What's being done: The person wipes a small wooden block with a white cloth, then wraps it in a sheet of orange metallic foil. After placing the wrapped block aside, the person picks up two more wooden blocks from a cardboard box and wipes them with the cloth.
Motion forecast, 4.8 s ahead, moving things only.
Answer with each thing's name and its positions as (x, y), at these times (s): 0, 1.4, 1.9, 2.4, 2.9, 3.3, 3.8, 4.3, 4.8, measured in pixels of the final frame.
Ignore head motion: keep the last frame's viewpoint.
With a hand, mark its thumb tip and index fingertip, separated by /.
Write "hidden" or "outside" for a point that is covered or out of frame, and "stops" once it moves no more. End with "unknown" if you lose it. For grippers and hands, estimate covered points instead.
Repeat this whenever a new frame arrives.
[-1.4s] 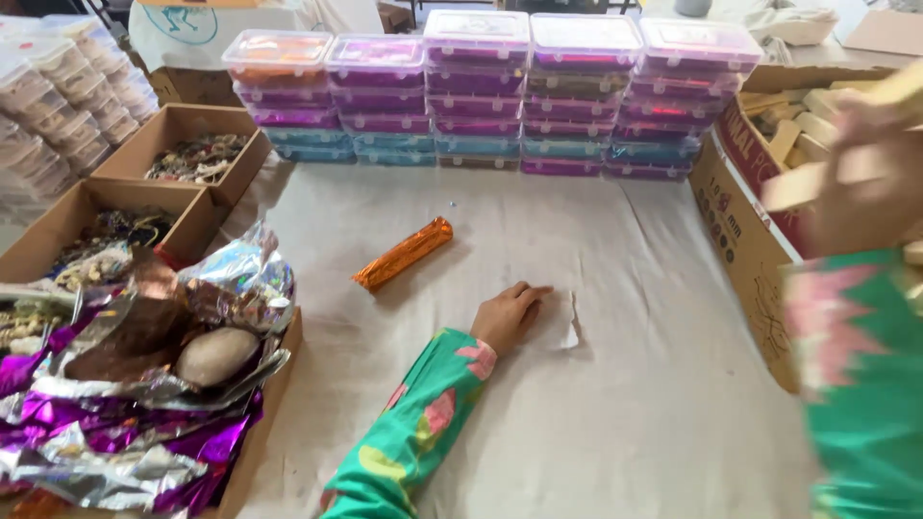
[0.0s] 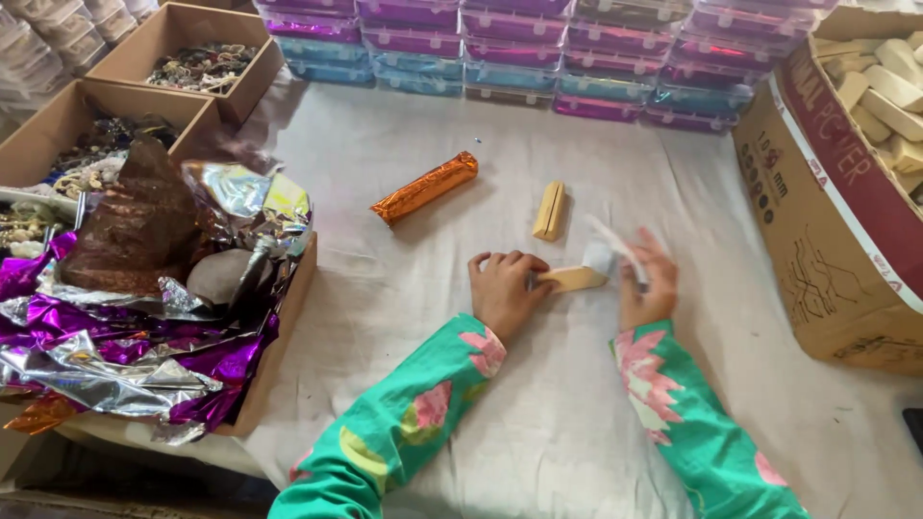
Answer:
pale slotted wooden block: (568, 278) (566, 273) (561, 273) (601, 259) (601, 258) (596, 260) (563, 272) stops
small white cloth: (611, 248) (588, 253) (587, 261) (564, 262) (567, 270) (562, 267) (583, 259) stops
right hand: (620, 263)/(626, 248) (592, 293)/(577, 258) (585, 300)/(574, 270) (573, 296)/(555, 276) (587, 292)/(563, 271) (587, 292)/(562, 272) (606, 287)/(582, 266) (606, 288)/(593, 268) (601, 293)/(582, 264)

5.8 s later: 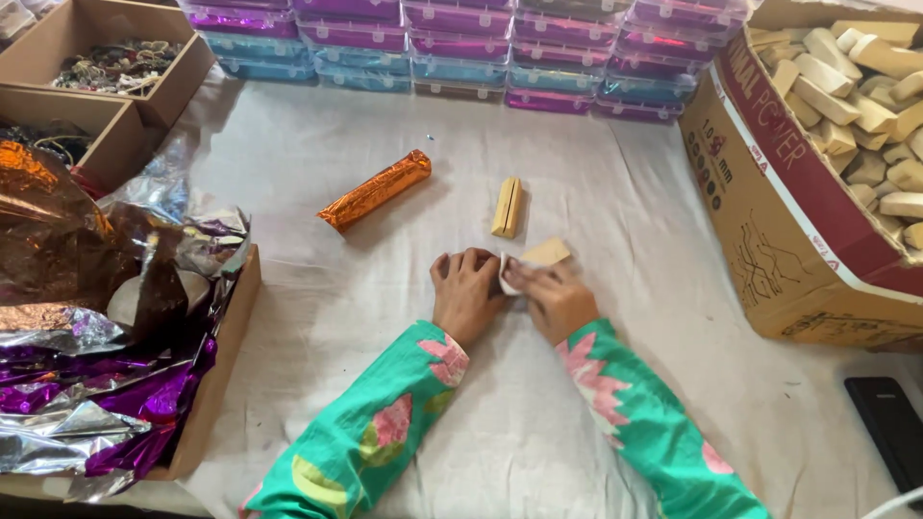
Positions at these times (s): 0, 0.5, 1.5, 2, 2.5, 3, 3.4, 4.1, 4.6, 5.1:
pale slotted wooden block: (544, 255) (519, 268) (521, 269) (544, 252) (546, 253) (548, 253) (553, 261) (517, 263) stops
small white cloth: (511, 272) (523, 257) (537, 257) (513, 269) (512, 269) (524, 259) (522, 264) (542, 251) (553, 244) (550, 244)
left hand: (512, 292)/(500, 266) (516, 291)/(501, 266) (516, 291)/(503, 264) (513, 291)/(500, 264) (515, 290)/(501, 264) (519, 291)/(503, 264) (496, 284)/(508, 262) (504, 280)/(497, 247) stops
right hand: (541, 290)/(518, 271) (551, 283)/(526, 257) (556, 283)/(531, 258) (541, 291)/(513, 266) (538, 288)/(513, 264) (549, 285)/(524, 260) (551, 288)/(527, 258) (559, 280)/(537, 249) (570, 275)/(550, 245) (568, 276)/(548, 246)

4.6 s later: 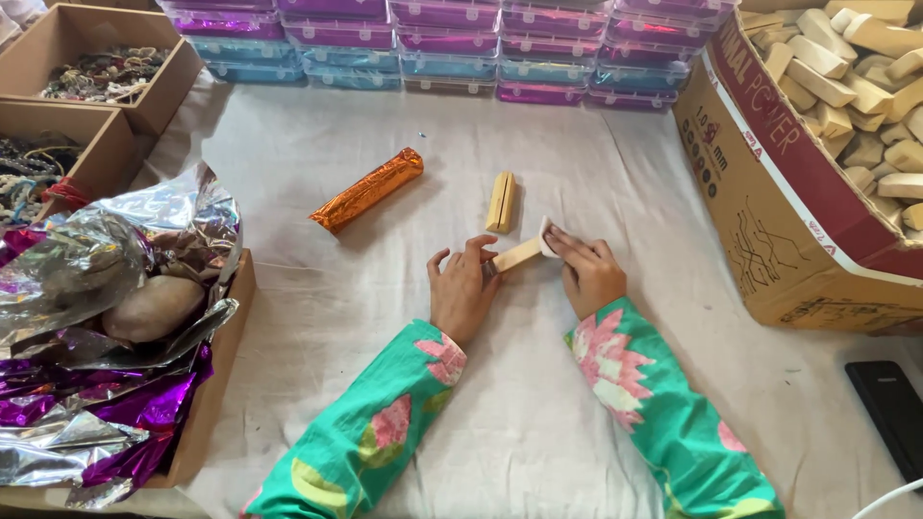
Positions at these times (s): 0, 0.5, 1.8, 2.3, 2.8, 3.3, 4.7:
pale slotted wooden block: (516, 255) (517, 255) (538, 238) (516, 256) stops
small white cloth: (547, 238) (544, 238) (511, 254) (542, 239) stops
left hand: (499, 276)/(491, 240) (501, 277)/(492, 241) (495, 277)/(490, 238) (497, 277)/(489, 236) (496, 277)/(491, 236) (496, 277)/(491, 238) (511, 279)/(502, 260)
right hand: (565, 268)/(543, 239) (563, 270)/(542, 241) (542, 282)/(517, 250) (563, 270)/(539, 238) stops

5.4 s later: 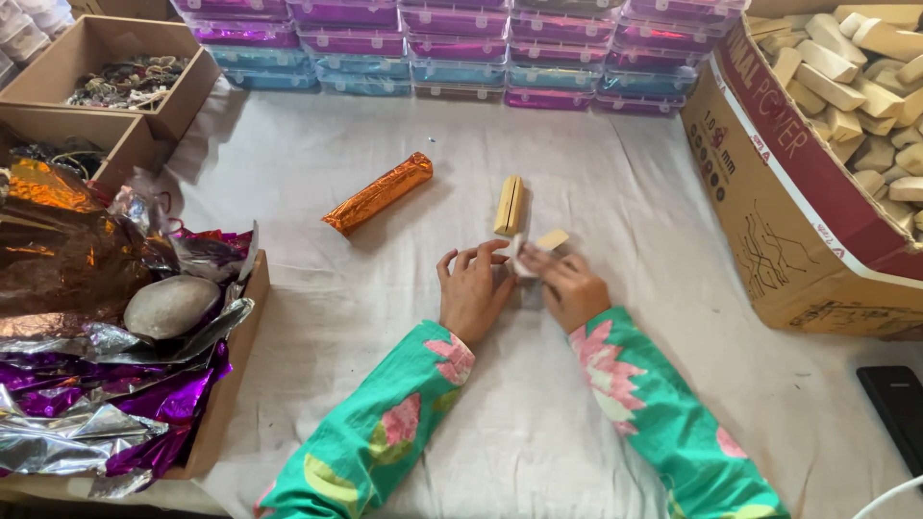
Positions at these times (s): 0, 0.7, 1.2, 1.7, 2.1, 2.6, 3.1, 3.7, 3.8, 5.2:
pale slotted wooden block: (548, 242) (532, 258) (524, 265) (521, 266) (524, 264) (551, 249) (547, 252) (526, 263) (530, 261) (522, 262)
small white cloth: (522, 257) (558, 244) (545, 250) (536, 257) (545, 251) (524, 265) (514, 265) (550, 248) (556, 241) (542, 248)
right hand: (552, 284)/(526, 254) (574, 275)/(553, 244) (562, 280)/(539, 250) (557, 286)/(534, 261) (563, 280)/(541, 253) (546, 284)/(525, 262) (543, 288)/(519, 266) (565, 273)/(546, 247) (571, 271)/(553, 245) (565, 275)/(541, 249)

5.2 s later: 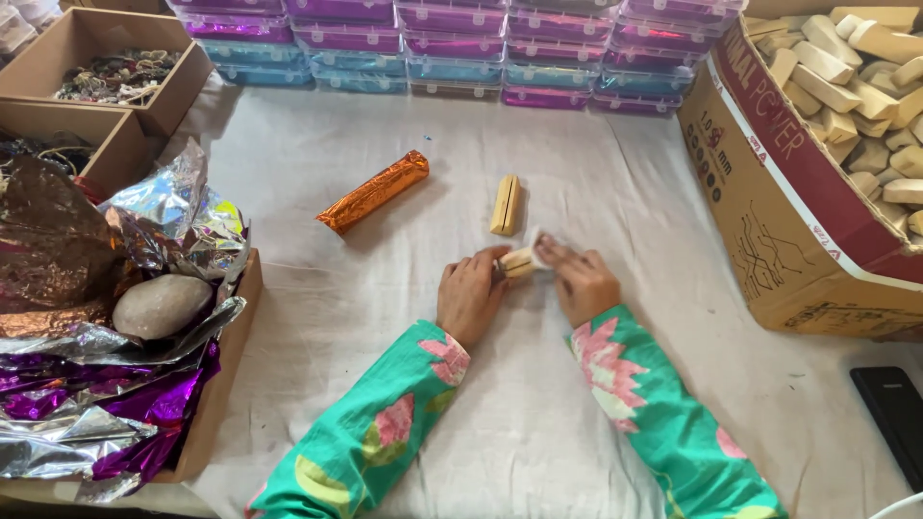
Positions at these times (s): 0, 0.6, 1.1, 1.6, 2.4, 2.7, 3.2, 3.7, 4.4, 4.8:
pale slotted wooden block: (518, 262) (542, 252) (543, 250) (543, 249) (548, 248) (525, 257) (533, 255) (531, 257) (546, 248) (542, 255)
small white cloth: (538, 248) (506, 270) (509, 264) (510, 263) (518, 262) (552, 238) (573, 232) (555, 240) (516, 262) (558, 254)
right hand: (560, 276)/(537, 250) (535, 289)/(511, 267) (538, 288)/(513, 264) (536, 286)/(511, 259) (540, 290)/(518, 267) (568, 273)/(546, 244) (586, 265)/(570, 233) (571, 272)/(550, 245) (541, 282)/(516, 258) (556, 265)/(561, 237)

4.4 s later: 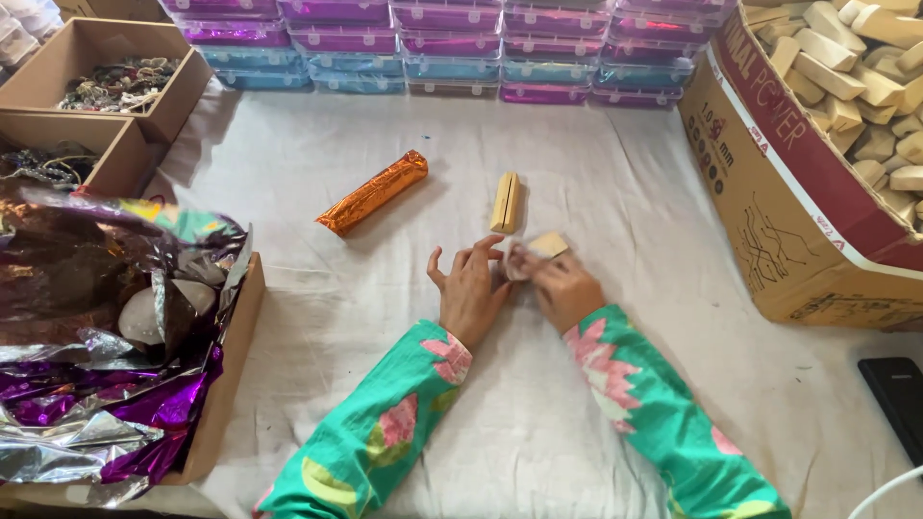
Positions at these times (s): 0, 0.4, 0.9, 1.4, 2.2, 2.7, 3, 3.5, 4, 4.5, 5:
pale slotted wooden block: (545, 247) (541, 254) (638, 241) (620, 237) stops
yellowish slotted wooden block: (506, 202) (506, 202) (511, 204) (516, 273) (517, 272) (550, 257) (522, 262) (509, 265) (536, 230) (523, 244) (510, 258)
small white cloth: (516, 261) (558, 252) (596, 240) (536, 253) (542, 260) (518, 272) (556, 249) (542, 255) (529, 257) (525, 257) (539, 249)
left hand: (511, 285)/(499, 238) (522, 273)/(497, 240) (523, 248)/(517, 219) (517, 285)/(510, 239) (520, 290)/(502, 244) (513, 288)/(496, 234) (515, 278)/(489, 228) (508, 272)/(499, 254) (522, 278)/(502, 230) (502, 270)/(500, 224) (508, 270)/(500, 221)
right hand: (541, 280)/(516, 257) (556, 264)/(561, 236) (605, 260)/(597, 225) (558, 276)/(539, 245) (557, 282)/(537, 254) (545, 287)/(519, 260) (559, 272)/(550, 234) (554, 283)/(529, 248) (551, 285)/(522, 252) (541, 295)/(514, 259) (540, 286)/(525, 249)

